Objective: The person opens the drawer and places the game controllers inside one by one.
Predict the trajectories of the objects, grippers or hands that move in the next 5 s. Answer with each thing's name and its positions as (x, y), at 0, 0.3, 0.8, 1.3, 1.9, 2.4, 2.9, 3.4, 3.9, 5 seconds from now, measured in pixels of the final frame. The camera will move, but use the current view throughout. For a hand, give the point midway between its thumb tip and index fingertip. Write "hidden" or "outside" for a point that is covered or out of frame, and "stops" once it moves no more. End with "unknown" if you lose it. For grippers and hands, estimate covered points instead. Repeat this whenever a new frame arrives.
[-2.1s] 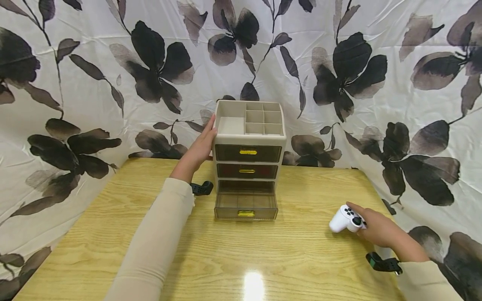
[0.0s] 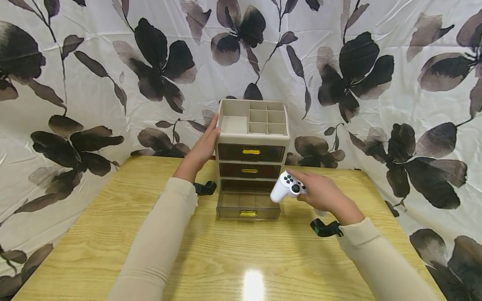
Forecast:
white game controller: (297, 189) (286, 186) (270, 183) (258, 182) (248, 185) (246, 189) (245, 194) (244, 196) (245, 199) (247, 199)
right hand: (284, 184) (275, 181) (261, 178) (248, 176) (236, 179) (233, 184) (232, 189) (233, 191) (234, 195) (238, 195)

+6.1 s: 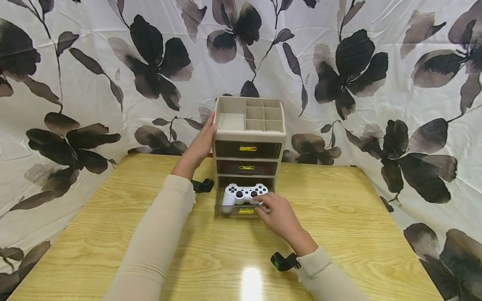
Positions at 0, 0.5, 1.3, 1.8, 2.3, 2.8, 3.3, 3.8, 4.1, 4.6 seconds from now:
white game controller: (246, 195) (246, 195) (246, 195) (246, 195) (246, 191) (246, 187) (246, 182) hidden hidden hidden
translucent drawer with gold handle: (246, 205) (246, 205) (246, 205) (246, 205) (245, 201) (245, 194) (245, 188) (245, 184) stops
right hand: (246, 204) (247, 211) (243, 211) (245, 208) (244, 203) (243, 196) (244, 188) (244, 182) (244, 180) unknown

